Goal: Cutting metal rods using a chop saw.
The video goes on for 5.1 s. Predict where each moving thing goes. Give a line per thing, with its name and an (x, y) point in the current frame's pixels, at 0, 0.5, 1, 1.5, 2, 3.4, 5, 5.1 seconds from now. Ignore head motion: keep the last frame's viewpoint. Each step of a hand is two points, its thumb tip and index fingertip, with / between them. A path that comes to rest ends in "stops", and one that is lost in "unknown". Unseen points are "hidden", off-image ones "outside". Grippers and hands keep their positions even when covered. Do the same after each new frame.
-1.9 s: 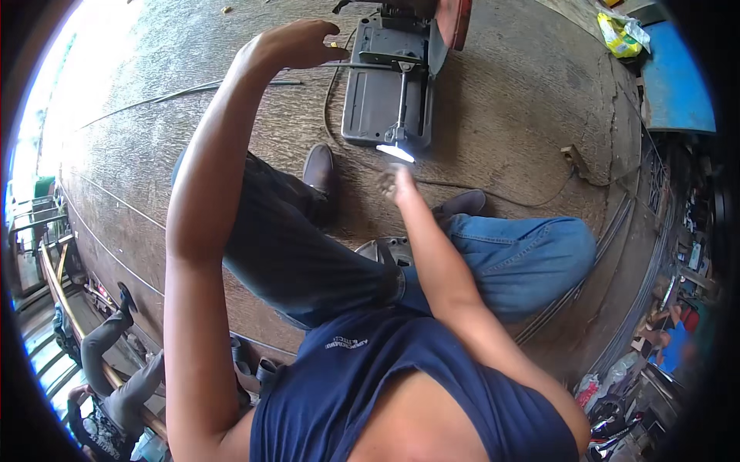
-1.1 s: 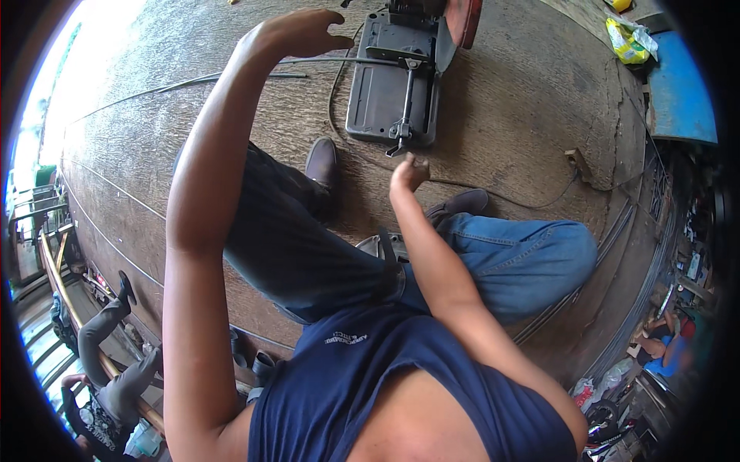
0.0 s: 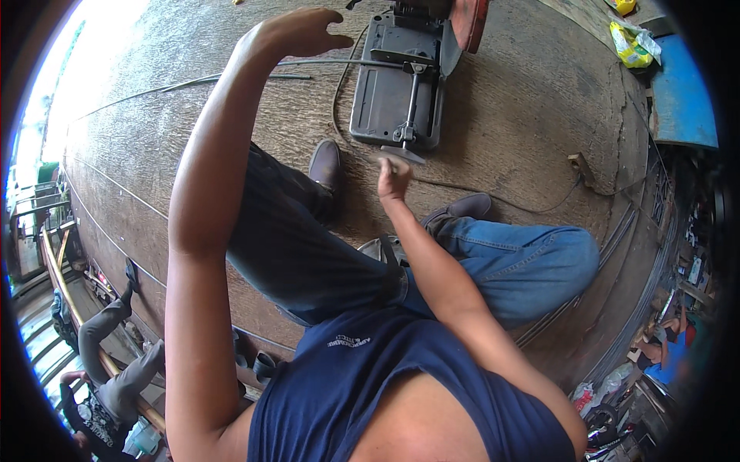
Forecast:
shorter metal rod: (310, 61) (295, 59) (307, 67) (282, 66) (316, 99) (435, 113) (624, 235) (625, 240)
left hand: (351, 40)/(339, 16) (316, 73)/(305, 69) (300, 61)/(307, 63) (264, 65)/(270, 63) (307, 93)/(311, 96) (291, 98)/(300, 97) unknown
right hand: (378, 161)/(383, 153) (354, 172)/(355, 180) (351, 175)/(349, 179) (341, 175)/(341, 179) (344, 160)/(340, 166) (562, 142)/(544, 142) (536, 301)/(534, 301) (536, 304)/(533, 301)

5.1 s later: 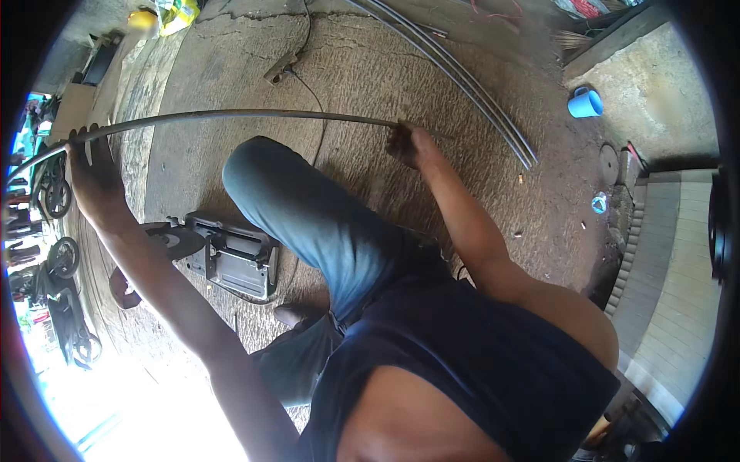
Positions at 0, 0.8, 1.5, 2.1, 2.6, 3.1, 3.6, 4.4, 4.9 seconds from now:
shorter metal rod: (225, 112) (155, 123) (336, 56) (411, 33) (399, 25) (416, 42) (403, 39) (414, 53) (397, 40)
left hand: (78, 139)/(80, 127) (101, 145)/(111, 133) (160, 172)/(170, 162) (156, 261)/(161, 251) (166, 280)/(172, 271) (161, 308)/(165, 295) (167, 327)/(169, 316) (163, 315)/(167, 307) (166, 337)/(169, 329)
right hand: (401, 120)/(395, 128) (380, 140)/(377, 136) (451, 163)/(454, 155) (472, 99)/(483, 106) (458, 70)/(463, 69) (429, 137)/(430, 134) (447, 97)/(455, 87) (469, 124)/(472, 119) (446, 96)/(449, 90)

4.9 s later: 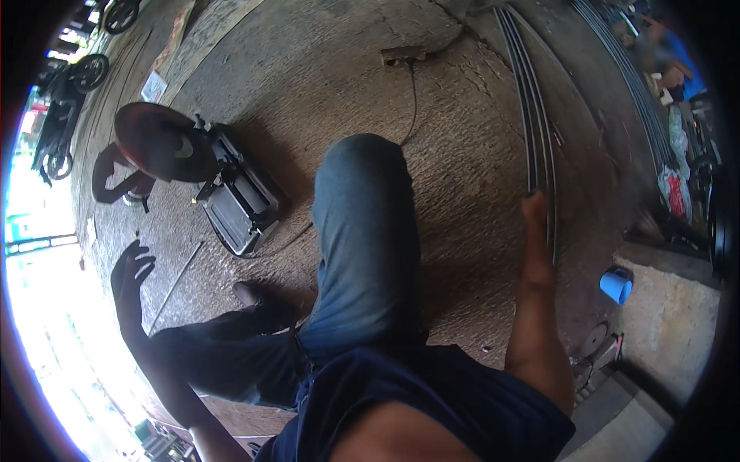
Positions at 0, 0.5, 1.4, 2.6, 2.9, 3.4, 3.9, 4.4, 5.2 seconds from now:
long metal rod: (154, 323) (154, 323) (154, 323) (156, 281) (155, 276) (158, 259) (155, 263) (170, 256) (176, 239)
left hand: (130, 254)/(137, 241) (114, 287)/(124, 268) (166, 284)/(164, 280) (191, 254)/(191, 253) (191, 247)/(192, 245) (206, 215)/(205, 211) (188, 220)/(183, 219) (191, 243)/(192, 243) (203, 223)/(197, 216)
right hand: (528, 199)/(535, 196) (507, 224)/(503, 215) (351, 74)/(361, 70) (338, 94)/(352, 90) (326, 96)/(339, 91) (320, 102)/(334, 97) (338, 101)/(352, 97) (325, 104)/(344, 101) (339, 102)/(357, 95)

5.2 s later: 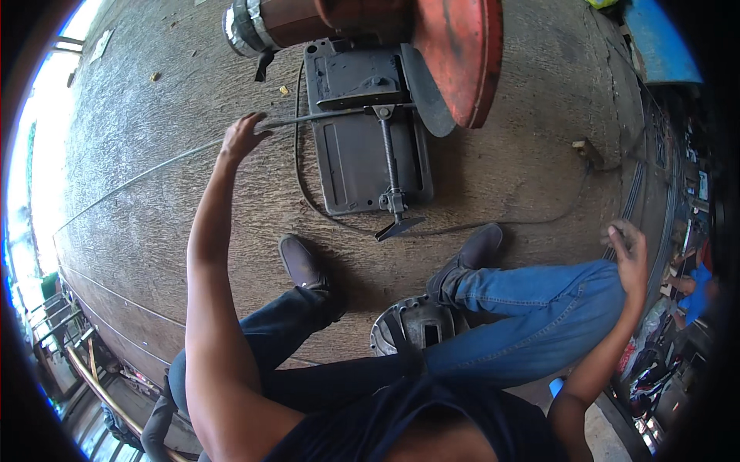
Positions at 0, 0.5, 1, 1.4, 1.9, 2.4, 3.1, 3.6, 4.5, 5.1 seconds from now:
long metal rod: (225, 140) (223, 143) (241, 141) (241, 141) (255, 135) (257, 134) (293, 122) (323, 116) (350, 113) (366, 110)
left hand: (269, 131)/(264, 116) (247, 139)/(247, 140) (231, 125)/(218, 109) (117, 195)/(101, 166) (204, 278)/(177, 239) (211, 280)/(188, 237) (210, 290)/(185, 242) (202, 293)/(179, 253) (197, 290)/(177, 251) (192, 288)/(177, 238)
right hand: (612, 228)/(612, 223) (610, 229)/(610, 225) (610, 230)/(611, 221) (560, 146)/(566, 136) (450, 106)/(448, 99) (479, 103)/(478, 98) (459, 105)/(465, 100) (539, 114)/(538, 106) (505, 107)/(512, 104) (452, 110)/(451, 95)

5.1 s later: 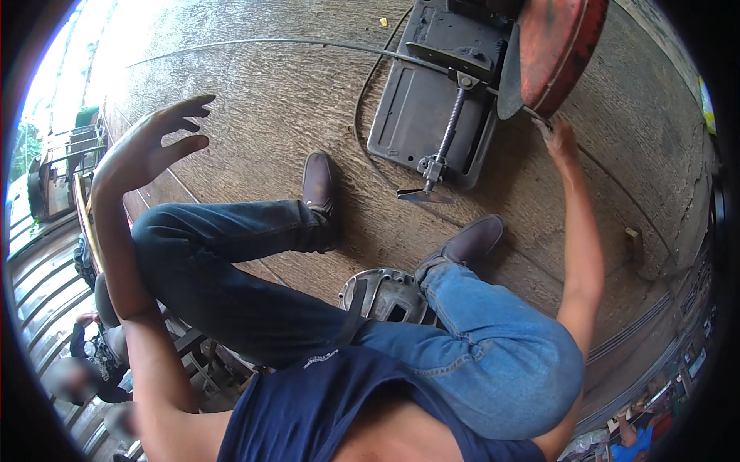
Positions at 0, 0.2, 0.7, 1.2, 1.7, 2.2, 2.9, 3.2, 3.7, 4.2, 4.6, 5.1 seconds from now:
long metal rod: (453, 73) (458, 77) (462, 77) (487, 88) (497, 93) (499, 92) (503, 94) (501, 95) (502, 113) stops
chop saw head with red blade guard: (555, 40) (555, 40) (555, 40) (555, 40) (555, 40) (555, 40) (555, 40) (555, 40) (555, 40) (555, 40) outside (540, 38)
left hand: (200, 144)/(211, 95) (204, 141)/(216, 93) (194, 141)/(208, 97) (203, 128)/(216, 87) (203, 134)/(214, 92) (196, 136)/(208, 98) unknown
right hand: (536, 122)/(541, 109) (542, 127)/(545, 124) (596, 159)/(601, 160) (535, 124)/(543, 111) (545, 125)/(549, 121) (558, 133)/(563, 129) (542, 121)/(551, 125) (541, 121)/(551, 124) (560, 146)/(570, 138) (566, 291)/(568, 289) (673, 345)/(680, 324) (503, 42)/(569, 34)

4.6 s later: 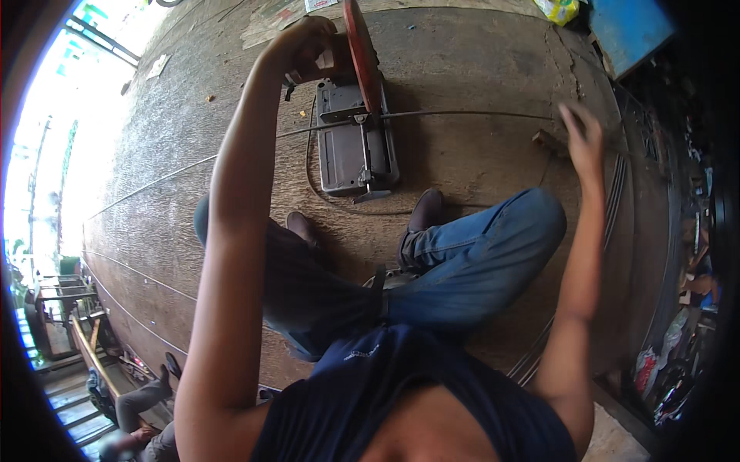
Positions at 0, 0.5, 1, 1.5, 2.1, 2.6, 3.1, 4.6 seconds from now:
chop saw head with red blade guard: (347, 52) (348, 64) (350, 73) (351, 76) (355, 78) stops
left hand: (319, 31)/(322, 35) (322, 76)/(325, 79) (334, 93)/(332, 100) (335, 97)/(332, 106) (332, 85)/(327, 94) (326, 66)/(323, 70) (325, 69)/(321, 74) (319, 72)/(317, 82)
right hand: (558, 109)/(558, 103) (343, 72)/(367, 55) (362, 86)/(378, 79) (360, 93)/(377, 83) (397, 151)/(409, 145) (355, 203)/(374, 189) (366, 200)/(371, 198) (368, 198)/(369, 192)

